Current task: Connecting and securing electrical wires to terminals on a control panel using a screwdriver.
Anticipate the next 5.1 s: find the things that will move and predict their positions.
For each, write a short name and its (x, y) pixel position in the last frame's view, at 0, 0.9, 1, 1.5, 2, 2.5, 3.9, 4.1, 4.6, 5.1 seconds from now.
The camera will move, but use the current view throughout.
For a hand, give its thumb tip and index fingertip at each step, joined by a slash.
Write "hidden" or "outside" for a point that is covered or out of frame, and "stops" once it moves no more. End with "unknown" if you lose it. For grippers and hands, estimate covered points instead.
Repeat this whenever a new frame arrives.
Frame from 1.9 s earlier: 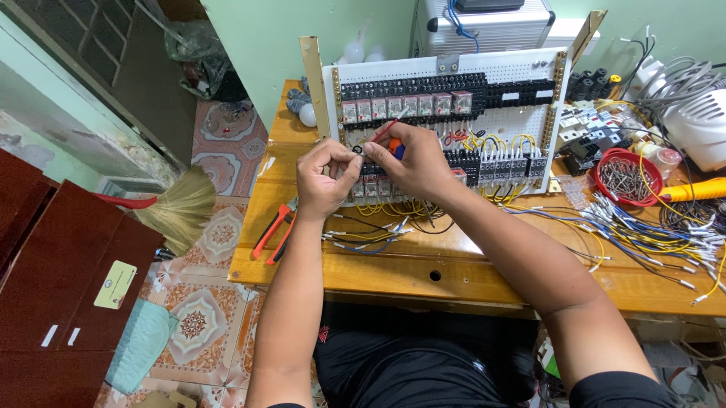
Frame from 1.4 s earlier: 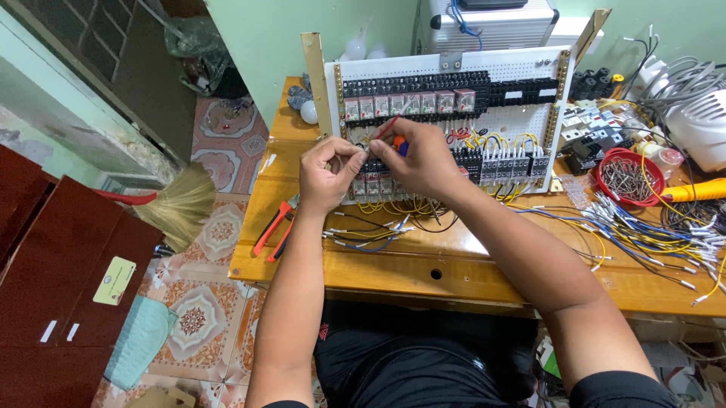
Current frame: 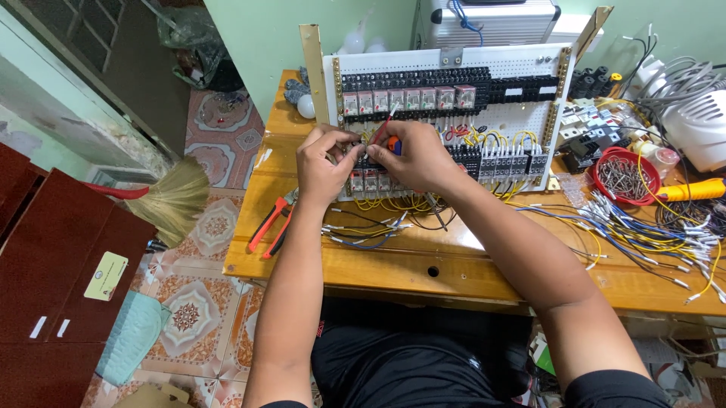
orange and blue screwdriver: (394, 144) (379, 146) (378, 145) hidden hidden hidden hidden hidden (349, 177) (359, 184)
short red wire: (380, 128) (367, 132) (367, 131) (363, 132) (357, 135) (358, 134) (362, 144) (361, 145) stops
left hand: (359, 145)/(355, 137) (356, 141)/(353, 140) (356, 141)/(352, 140) (357, 142)/(352, 142) (354, 140)/(352, 140) (358, 146)/(357, 139) (358, 155)/(363, 147) stops
right hand: (370, 144)/(374, 148) (364, 149)/(369, 150) (364, 149)/(369, 149) (364, 143)/(370, 144) (366, 145)/(371, 146) (367, 147)/(370, 146) (372, 198)/(378, 196) (359, 191)/(366, 191) (362, 195)/(358, 191) (337, 235)/(345, 215)

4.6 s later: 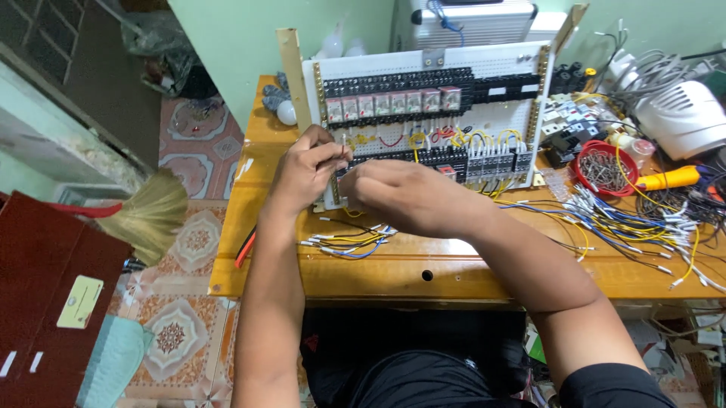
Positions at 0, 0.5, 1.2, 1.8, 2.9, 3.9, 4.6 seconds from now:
orange and blue screwdriver: (341, 187) (352, 194) (355, 216) (358, 230) (361, 237) (354, 220) (348, 197)
left hand: (349, 161)/(351, 155) (350, 161)/(353, 155) (350, 160)/(354, 156) (350, 159)/(354, 155) (351, 159)/(354, 155) (354, 157)/(341, 136) (351, 155)/(334, 152)
right hand: (356, 206)/(352, 201) (333, 249)/(339, 227) (349, 261)/(339, 237) (355, 262)/(345, 245) (359, 263)/(345, 248) (356, 243)/(342, 239) (344, 224)/(342, 209)

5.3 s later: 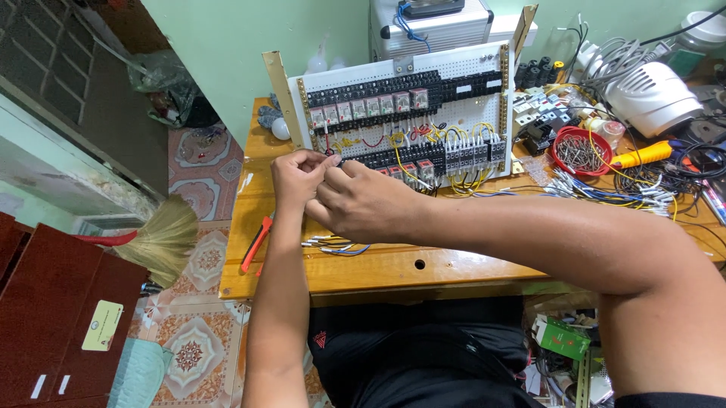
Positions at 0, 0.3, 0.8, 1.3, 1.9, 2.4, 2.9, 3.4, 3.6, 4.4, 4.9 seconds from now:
orange and blue screwdriver: hidden hidden hidden (322, 192) (346, 167) (362, 151) (352, 166) (352, 154) (348, 154) (354, 150) (354, 150)
left hand: (337, 157)/(328, 158) (335, 160)/(331, 159) (331, 155)/(329, 167) (319, 164)/(319, 171) (334, 160)/(327, 163) (335, 158)/(327, 160) (334, 155)/(332, 149) (340, 164)/(333, 152) (341, 163)/(332, 154) (337, 155)/(336, 145) (332, 153)/(334, 148)
right hand: (321, 206)/(321, 195) (326, 205)/(327, 196) (326, 206)/(330, 194) (322, 194)/(318, 170) (348, 152)/(336, 151) (359, 157)/(359, 146) (355, 169)/(354, 164) (340, 164)/(343, 158) (339, 163)/(342, 158) (347, 155)/(347, 148) (353, 157)/(349, 149)

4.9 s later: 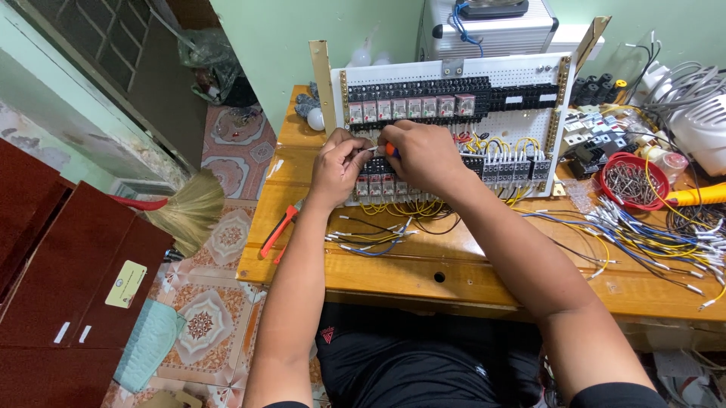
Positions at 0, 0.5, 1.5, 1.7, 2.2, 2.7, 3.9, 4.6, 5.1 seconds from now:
orange and blue screwdriver: (391, 148) (388, 158) (399, 151) (399, 152) (400, 148) (400, 149) (395, 155) (391, 156) (386, 162)
left hand: (369, 149)/(371, 144) (366, 146)/(370, 147) (376, 153)/(377, 150) (377, 156)/(378, 153) (380, 156)/(376, 152) (378, 154)/(374, 153) (378, 160)/(373, 156) (374, 157)/(371, 156) (370, 155)/(371, 157)
right hand: (389, 155)/(386, 147) (388, 163)/(385, 152) (389, 163)/(389, 160) (388, 163)/(389, 162) (386, 160)/(388, 159) (387, 157)/(389, 156) (386, 163)/(388, 161) (386, 164)/(387, 156) (386, 167)/(387, 154)

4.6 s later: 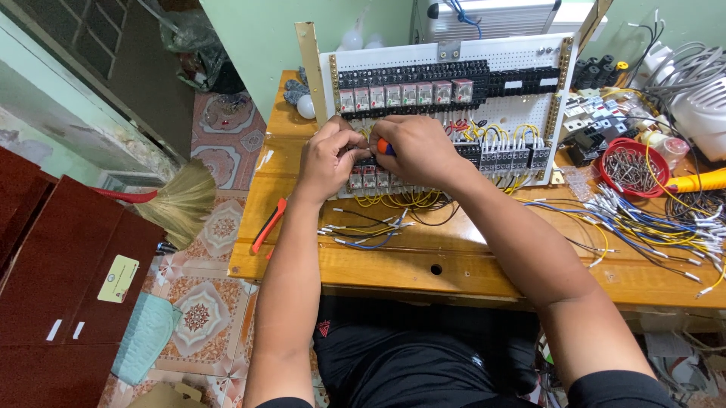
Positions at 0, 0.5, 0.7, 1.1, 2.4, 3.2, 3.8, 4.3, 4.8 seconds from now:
orange and blue screwdriver: (385, 146) (379, 153) (375, 159) (388, 141) (383, 149) (380, 154) (382, 163) (382, 155) (376, 156)

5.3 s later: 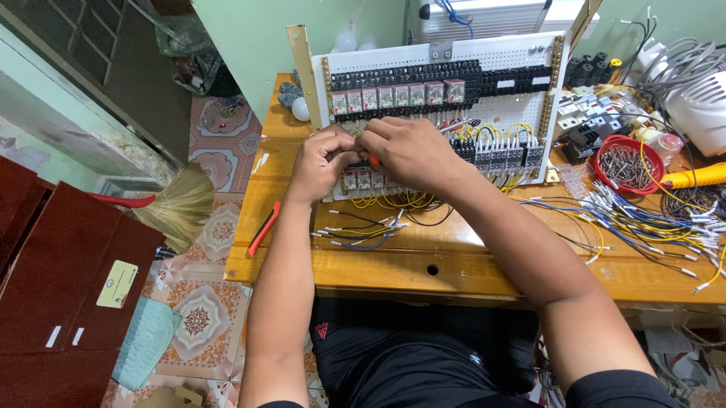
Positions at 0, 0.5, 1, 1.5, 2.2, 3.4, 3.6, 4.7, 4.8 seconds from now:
orange and blue screwdriver: (374, 160) (386, 142) (386, 142) (384, 142) (378, 150) (427, 126) (427, 127) (427, 131) (435, 129)
left hand: (364, 152)/(361, 155) (366, 152)/(360, 142) (364, 148)/(362, 143) (363, 146)/(362, 142) (360, 143)/(360, 138) (355, 136)/(359, 146) (354, 135)/(357, 145) (351, 138)/(354, 147) (347, 137)/(352, 147)
right hand: (372, 157)/(371, 146) (376, 148)/(384, 148) (378, 148)/(386, 151) (379, 149)/(385, 151) (375, 155)/(376, 149) (399, 130)/(398, 119) (398, 130)/(399, 121) (406, 141)/(407, 127) (404, 146)/(415, 128)

